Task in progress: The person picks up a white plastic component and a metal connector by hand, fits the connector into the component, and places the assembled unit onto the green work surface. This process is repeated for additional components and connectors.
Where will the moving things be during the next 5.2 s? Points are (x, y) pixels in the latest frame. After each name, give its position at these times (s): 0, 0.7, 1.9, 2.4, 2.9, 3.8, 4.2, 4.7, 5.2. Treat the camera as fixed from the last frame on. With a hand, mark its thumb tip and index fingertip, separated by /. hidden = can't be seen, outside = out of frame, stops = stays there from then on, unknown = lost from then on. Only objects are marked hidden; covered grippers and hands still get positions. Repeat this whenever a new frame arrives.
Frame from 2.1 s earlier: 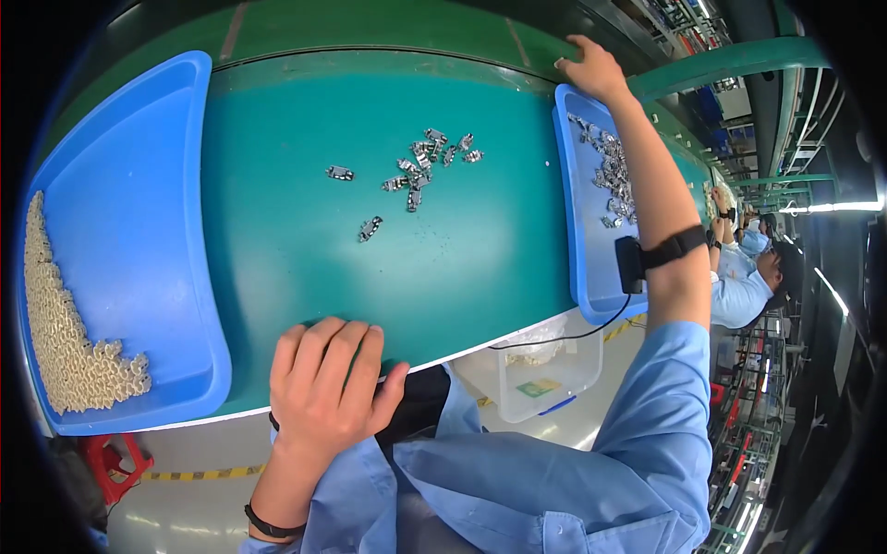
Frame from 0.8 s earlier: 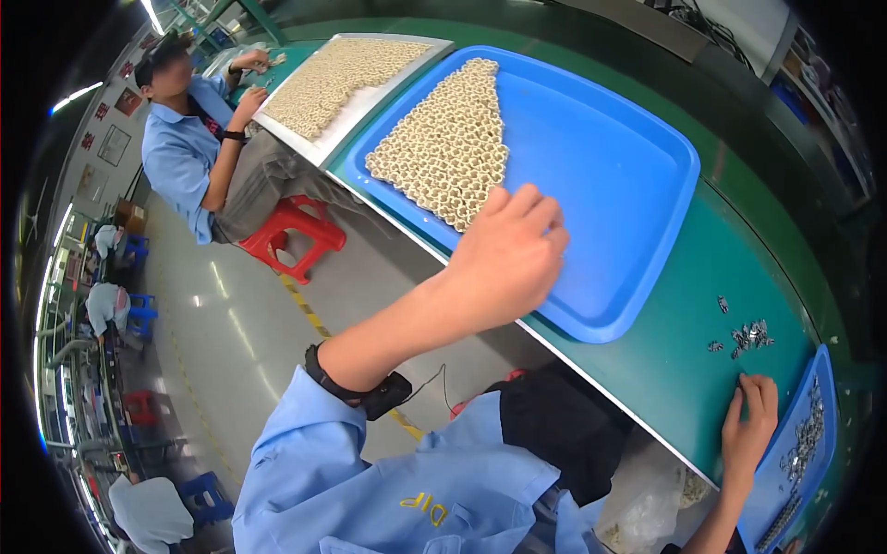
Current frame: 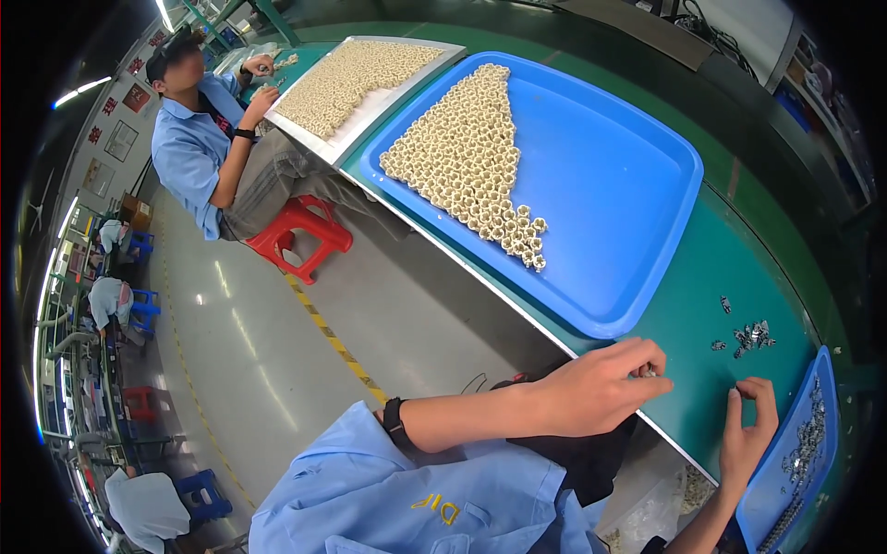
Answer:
white plastic component: (646, 371) (663, 412) (684, 396) (811, 269) (816, 300) stops
metal connector: hidden (679, 429) (666, 390) hidden hidden hidden hidden hidden hidden
white plastic component: hidden hidden hidden hidden hidden (544, 222) (586, 222) (635, 309) (674, 408)
metal connector: hidden hidden hidden hidden (724, 356) (730, 372) (733, 370) (734, 379) (721, 448)
left hand: (641, 396)/(664, 382) (635, 422)/(672, 394) (642, 388)/(677, 369) (777, 238)/(777, 227) (779, 226)/(784, 209) (520, 209)/(521, 198) (553, 202)/(553, 197) (584, 227)/(605, 222) (672, 406)/(709, 396)
right hand: (736, 396)/(740, 389) (662, 442)/(685, 436) (673, 413)/(702, 382) (718, 365)/(729, 353) (725, 376)/(730, 371) (734, 375)/(740, 373) (732, 374)/(739, 371) (729, 384)/(737, 382) (712, 454)/(730, 453)

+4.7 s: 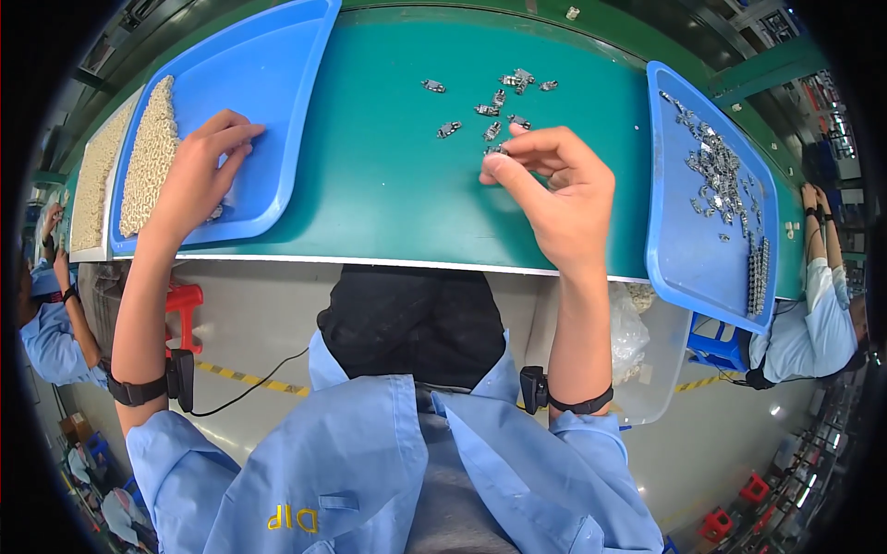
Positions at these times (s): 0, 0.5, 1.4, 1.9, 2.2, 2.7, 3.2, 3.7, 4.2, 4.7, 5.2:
white plastic component: (276, 183) (364, 240) (409, 274) (438, 257) (447, 271) (448, 285) (499, 76) (564, 9) (581, 11) stops
metal connector: (495, 151) (455, 246) (417, 280) (465, 255) (477, 272) (472, 290) (467, 78) hidden hidden hidden hidden
metal connector: hidden (505, 147) (505, 147) (505, 147) (505, 147) (505, 147) (501, 160) (497, 172) (502, 174) (513, 187) (516, 185)
left hand: (244, 148)/(262, 127) (367, 239)/(353, 199) (400, 272)/(393, 251) (432, 258)/(446, 231) (441, 267)/(462, 242) (443, 281)/(464, 269) (462, 94)/(461, 71) (546, 11)/(541, 3) outside (178, 182)/(181, 170) (186, 173)/(193, 163)
right hand: (492, 161)/(503, 151) (445, 263)/(480, 243) (405, 292)/(427, 276) (465, 261)/(484, 254) (473, 281)/(493, 277) (467, 294)/(489, 292) (503, 186)/(516, 156) (504, 192)/(500, 176) (511, 193)/(509, 181) (517, 195)/(515, 179) (518, 193)/(516, 177)

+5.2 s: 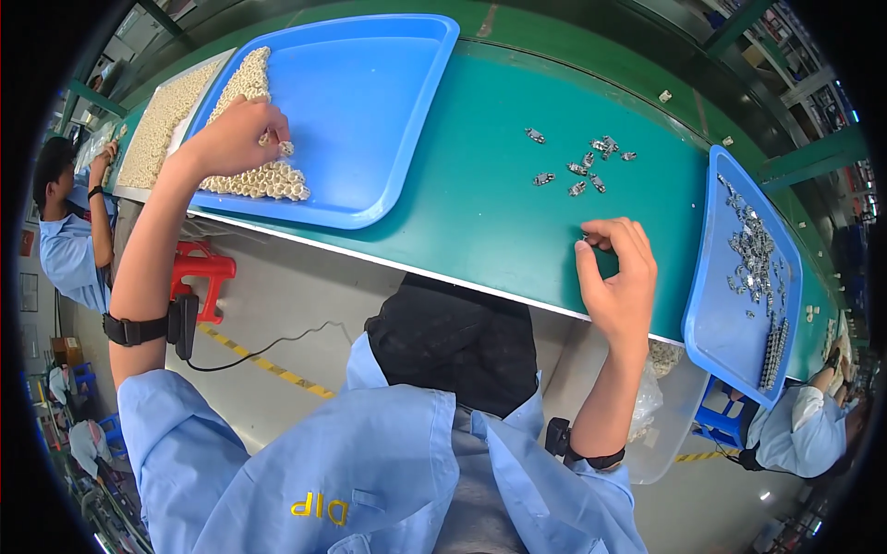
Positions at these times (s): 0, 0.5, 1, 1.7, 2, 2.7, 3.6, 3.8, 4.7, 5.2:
white plastic component: (286, 148) (305, 131) (321, 118) (481, 301) (482, 315) (512, 251) (671, 99) (690, 115) stops
metal connector: (589, 240) (584, 241) (583, 240) (510, 318) (514, 326) (516, 251) hidden hidden hidden hidden
white plastic component: hidden hidden hidden hidden hidden hidden hidden hidden (302, 191) (355, 181)
metal connector: (597, 183) (597, 183) (597, 183) (597, 183) (597, 183) (597, 183) (593, 207) (592, 213) (607, 218) (600, 221)
left hand: (268, 150)/(277, 141) (306, 135)/(293, 127) (327, 131)/(324, 118) (492, 300)/(495, 263) (489, 310)/(500, 279) (503, 255)/(518, 224) (650, 96)/(646, 85) (622, 46)/(618, 37) (290, 192)/(297, 182) (346, 186)/(346, 176)
right hand: (587, 247)/(588, 233) (587, 248)/(591, 237) (586, 248)/(589, 236) (494, 335)/(510, 331) (498, 341)/(513, 337) (542, 277)/(553, 242) (589, 238)/(591, 218) (602, 226)/(601, 215) (607, 221)/(606, 206) (605, 224)/(607, 214)

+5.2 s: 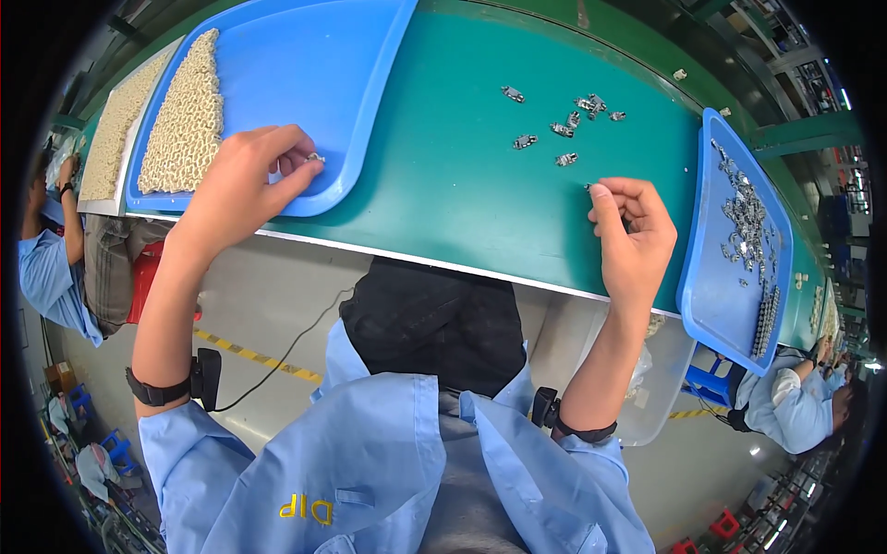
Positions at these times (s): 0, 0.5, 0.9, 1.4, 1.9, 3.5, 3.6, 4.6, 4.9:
white plastic component: (316, 159) (325, 178) (327, 174) (414, 244) (446, 265) hidden hidden (694, 79) (702, 86)
metal connector: (590, 187) (585, 185) (584, 183) (476, 268) (500, 285) (501, 299) (502, 296) hidden hidden
left hand: (306, 166)/(305, 155) (304, 177)/(334, 148) (307, 181)/(323, 167) (396, 233)/(410, 200) (420, 260)/(444, 222) (455, 276)/(480, 251) (457, 275)/(480, 250) (668, 70)/(666, 60) (670, 38)/(674, 26)
right hand: (596, 191)/(598, 180) (600, 191)/(595, 180) (595, 189)/(593, 176) (477, 272)/(502, 246) (488, 298)/(512, 283) (485, 318)/(501, 289) (487, 313)/(503, 282) (554, 219)/(558, 197) (560, 218)/(563, 189)

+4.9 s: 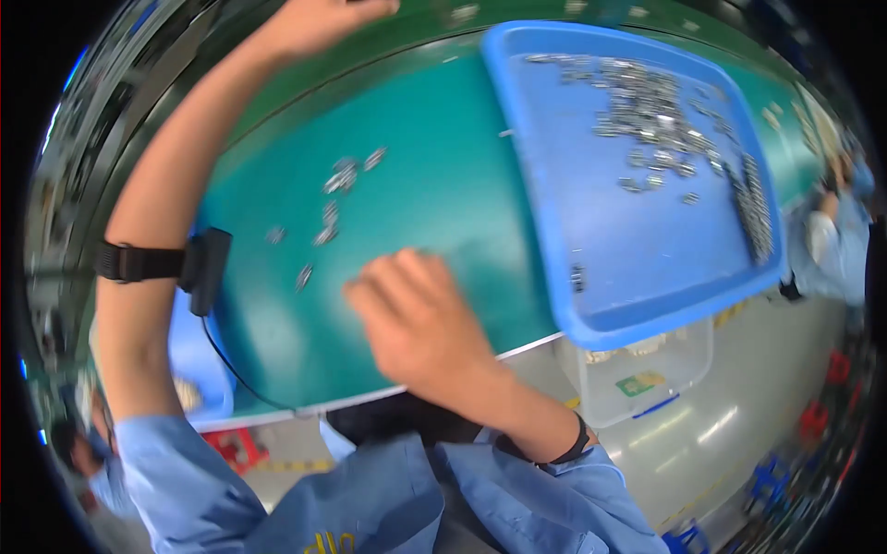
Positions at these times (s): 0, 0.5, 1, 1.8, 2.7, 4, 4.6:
white plastic component: (446, 17) (307, 131) (307, 131) (307, 131) hidden hidden hidden
white plastic component: hidden hidden (183, 386) (175, 365) (275, 428) (309, 458) (227, 205)
metal connector: hidden (377, 297) (381, 281) (379, 274) (345, 343) (322, 458) (269, 144)
left hand: outside (178, 372)/(174, 361) (185, 374)/(182, 364) (188, 355)/(184, 348) (307, 395)/(289, 372) (331, 449)/(318, 425) (275, 170)/(273, 147)
right hand: (381, 309)/(361, 284) (387, 300)/(375, 293) (385, 286)/(385, 279) (385, 280)/(377, 268) (361, 341)/(338, 330) (342, 447)/(329, 455) (334, 289)/(312, 246)

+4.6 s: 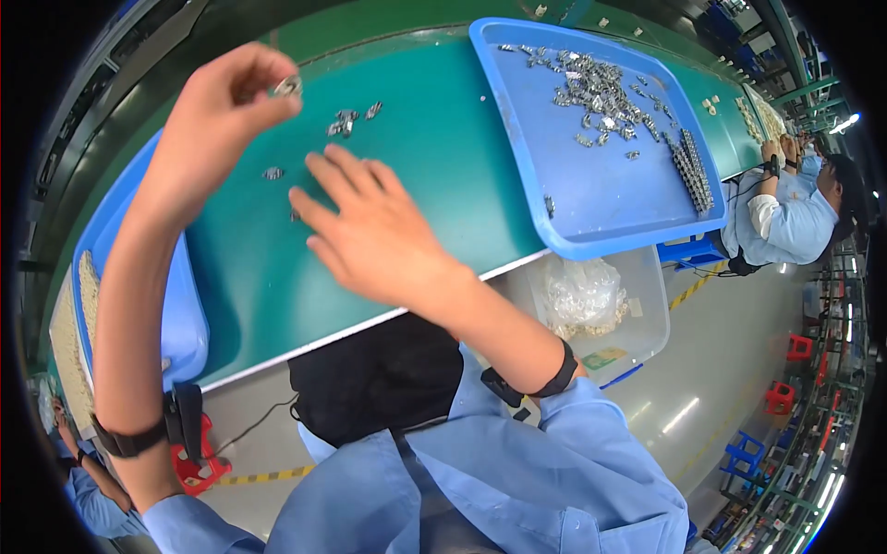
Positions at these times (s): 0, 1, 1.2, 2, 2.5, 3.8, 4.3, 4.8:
white plastic component: (287, 89) (404, 20) stops
white plastic component: hidden hidden hidden hidden (186, 341) (193, 327) (277, 383) (299, 396)
metal connector: (295, 215) (316, 226) (310, 237) hidden hidden (280, 267) (268, 412) (287, 408)
left hand: (293, 106)/(292, 90) (266, 40)/(282, 16) (140, 292)/(139, 266) (155, 369)/(154, 360) (175, 351)/(180, 340) (202, 334)/(187, 317) (276, 367)/(245, 361) (291, 385)/(266, 374)
right hand: (322, 231)/(307, 187) (338, 236)/(327, 228) (332, 234)/(319, 227) (339, 229)/(325, 214) (338, 236)/(323, 228) (309, 260)/(291, 252) (300, 409)/(280, 407) (314, 409)/(294, 408)

